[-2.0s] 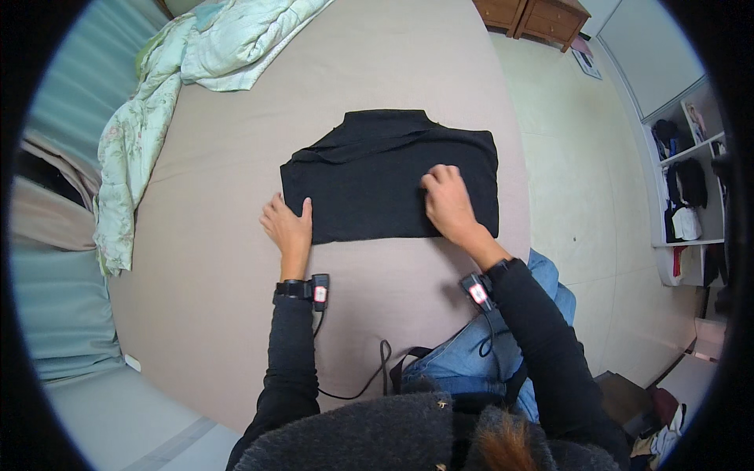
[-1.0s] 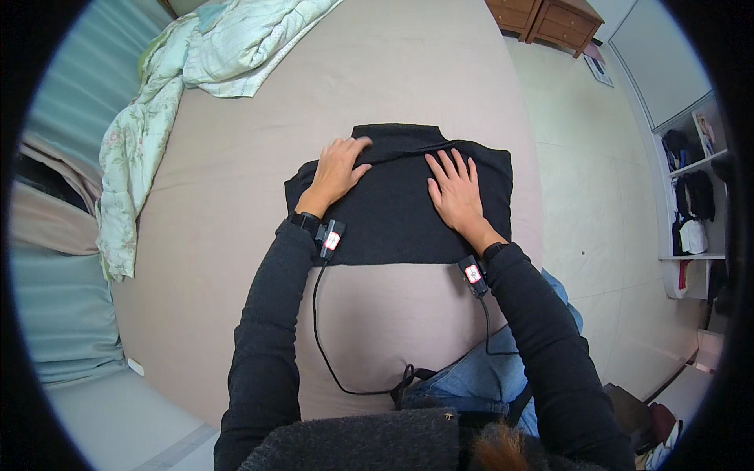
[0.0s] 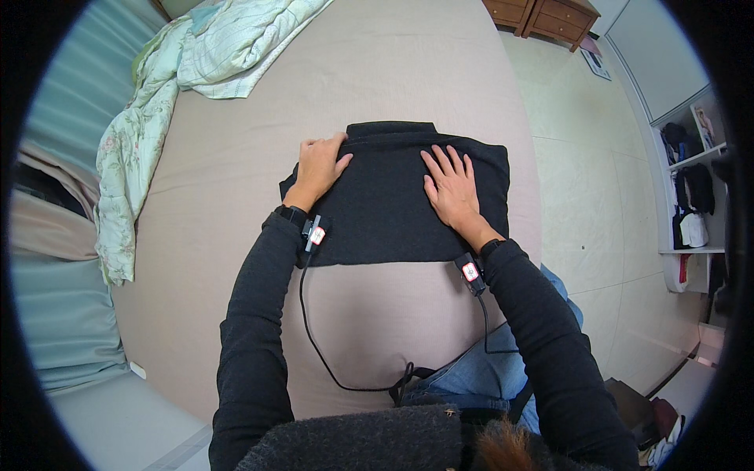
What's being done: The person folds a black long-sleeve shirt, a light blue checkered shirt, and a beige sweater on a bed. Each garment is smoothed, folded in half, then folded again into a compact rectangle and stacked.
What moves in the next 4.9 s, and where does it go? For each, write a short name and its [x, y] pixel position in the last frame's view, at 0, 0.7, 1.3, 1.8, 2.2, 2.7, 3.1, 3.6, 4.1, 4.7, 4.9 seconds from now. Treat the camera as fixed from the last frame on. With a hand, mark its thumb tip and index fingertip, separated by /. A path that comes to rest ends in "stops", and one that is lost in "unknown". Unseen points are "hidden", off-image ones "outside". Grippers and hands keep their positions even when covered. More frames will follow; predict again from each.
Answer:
black long-sleeve shirt: [395, 195] [396, 196] [394, 196] [397, 196] [473, 189] [464, 194] [465, 192] [509, 75] [443, 124] [450, 126] [450, 126]
left hand: [350, 156]/[344, 139] [362, 179]/[367, 157] [292, 171]/[275, 159] [305, 196]/[311, 193] [474, 196]/[441, 156] [417, 202]/[406, 199] [435, 196]/[432, 195] [447, 42]/[441, 33] [408, 131]/[387, 107] [438, 161]/[427, 130] [466, 267]/[470, 246]
right hand: [426, 178]/[425, 152] [420, 179]/[415, 150] [471, 168]/[471, 141] [426, 187]/[418, 170] [497, 185]/[471, 176] [515, 187]/[491, 180] [494, 207]/[505, 196] [554, 97]/[546, 76] [474, 147]/[496, 121] [485, 195]/[500, 169] [500, 247]/[519, 224]

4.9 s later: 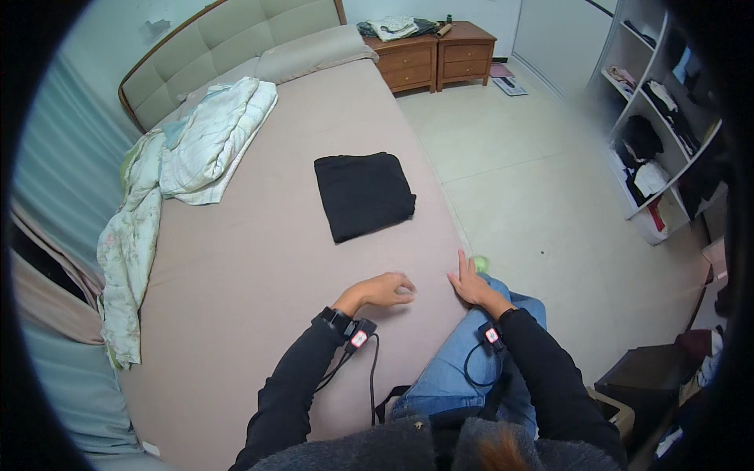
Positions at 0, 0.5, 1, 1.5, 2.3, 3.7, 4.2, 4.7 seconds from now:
light blue checkered shirt: hidden hidden hidden hidden hidden [662, 247] [607, 207] [434, 233]
beige sweater with maroon trim: hidden [689, 389] [689, 389] [689, 389] [689, 389] hidden hidden [124, 254]
right hand: [446, 275]/[458, 251] [434, 303]/[435, 278] [566, 306]/[566, 294] [670, 393]/[671, 388] unknown

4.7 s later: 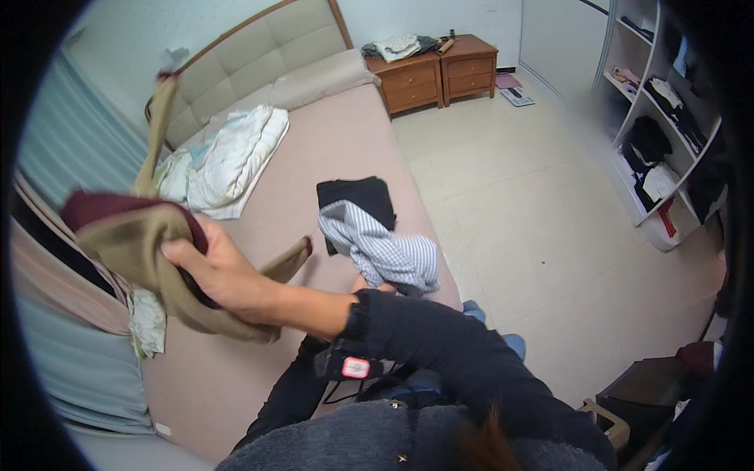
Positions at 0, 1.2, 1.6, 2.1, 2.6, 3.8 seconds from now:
light blue checkered shirt: [383, 250] [363, 240] [374, 299] [369, 321] [365, 318] [334, 173]
beige sweater with maroon trim: [159, 259] [232, 337] stops
left hand: [385, 298]/[390, 279] [312, 304]/[312, 279] [335, 305]/[330, 292] [382, 361]/[392, 352] [393, 342]/[395, 328] [211, 125]/[226, 121]
right hand: [166, 251]/[154, 239] [468, 232]/[458, 226] [448, 277]/[444, 262] [413, 309]/[421, 302] [441, 297]/[429, 296] [423, 114]/[424, 124]

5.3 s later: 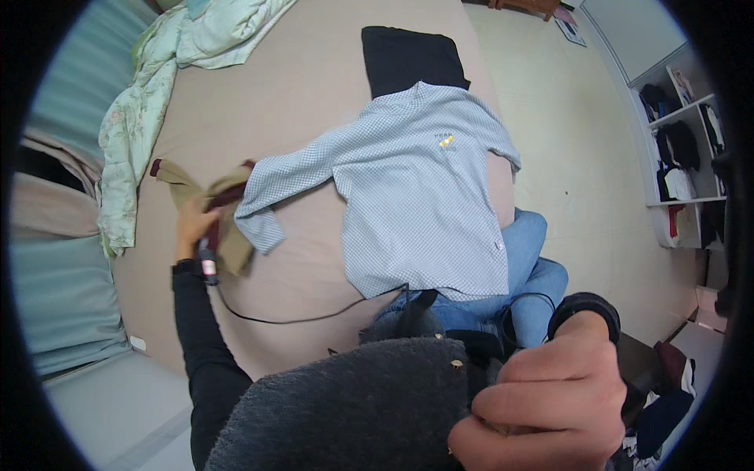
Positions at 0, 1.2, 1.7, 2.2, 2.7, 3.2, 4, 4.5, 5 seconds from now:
black long-sleeve shirt: [411, 59] [419, 40] [364, 35] [310, 56] [304, 60] [307, 54] stops
light blue checkered shirt: [418, 194] [418, 194] [418, 194] [418, 194] [418, 194] [418, 194] [388, 152] [391, 145] [390, 168]
beige sweater with maroon trim: [218, 214] [178, 241] stops
left hand: [218, 209]/[203, 193] [396, 82]/[380, 77] [321, 55]/[311, 52] [273, 71]/[272, 85] [268, 52]/[252, 48] [292, 121]/[296, 142] [323, 175]/[308, 189] [325, 210]/[324, 203] [272, 208]/[260, 210]
right hand: [474, 465]/[479, 447] [454, 124]/[471, 107] [452, 132]/[469, 114] [455, 133]/[469, 114] [455, 136]/[469, 118] [458, 131]/[467, 114] [441, 160]/[447, 135] [478, 178]/[485, 178] [472, 220]/[476, 189]

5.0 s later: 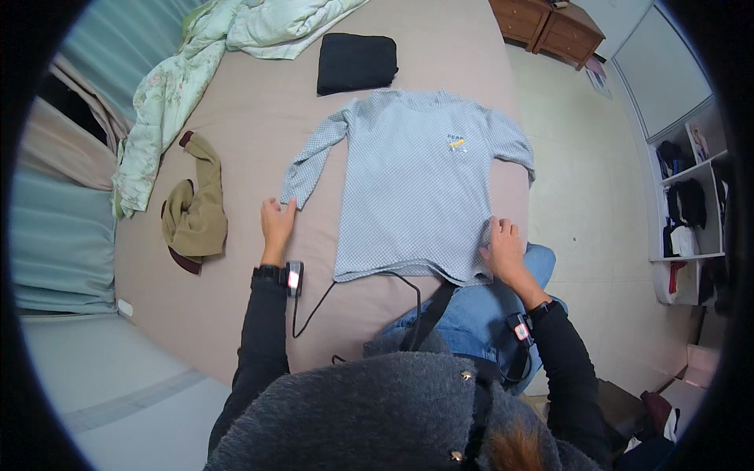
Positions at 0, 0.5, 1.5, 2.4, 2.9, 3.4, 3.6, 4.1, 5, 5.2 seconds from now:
light blue checkered shirt: [416, 186] [418, 186] [415, 197] [437, 169] [425, 188] [424, 186] [426, 184] [417, 186] stops
left hand: [294, 203]/[282, 203] [222, 170]/[219, 155] [425, 164]/[420, 136] [405, 131]/[410, 124] [377, 122]/[388, 126] [379, 137]/[374, 113] [419, 138]/[423, 120] [389, 127]/[380, 107] [392, 104]/[387, 98] [385, 99]/[383, 99]
right hand: [485, 248]/[494, 219] [471, 232]/[474, 214] [559, 168]/[555, 163] [492, 104]/[496, 86] [492, 166]/[499, 142] [500, 175]/[502, 151] [460, 146]/[465, 124] [450, 151]/[459, 128] unknown

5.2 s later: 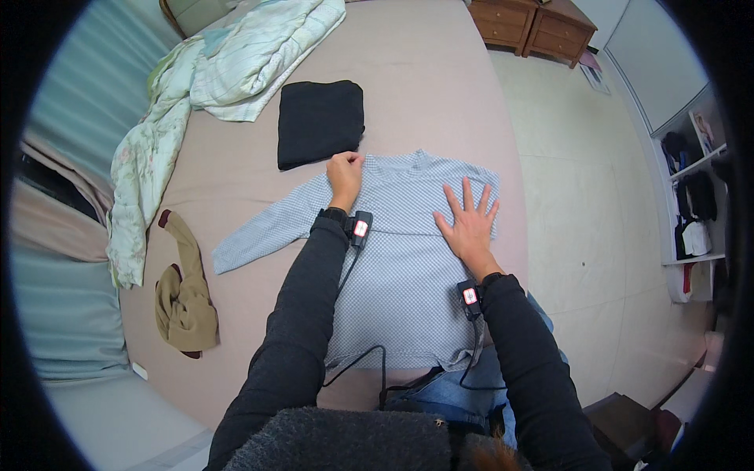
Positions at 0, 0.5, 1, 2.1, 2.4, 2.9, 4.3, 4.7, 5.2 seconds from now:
light blue checkered shirt: [408, 256] [397, 251] [397, 251] [388, 267] [418, 250] [410, 255] stops
left hand: [359, 156]/[356, 156] [548, 225]/[562, 197] [315, 235]/[305, 211] [324, 187]/[312, 168] [392, 245]/[395, 243] [329, 224]/[339, 218] [375, 207]/[370, 181] [376, 205]/[371, 179] [381, 264]/[381, 232]
right hand: [436, 215]/[447, 186] [438, 214]/[448, 184] [450, 211]/[456, 184] [461, 218]/[451, 210] [505, 197]/[476, 198] [462, 177]/[465, 173] [425, 210]/[430, 182] [472, 218]/[481, 193] [484, 322]/[488, 294]

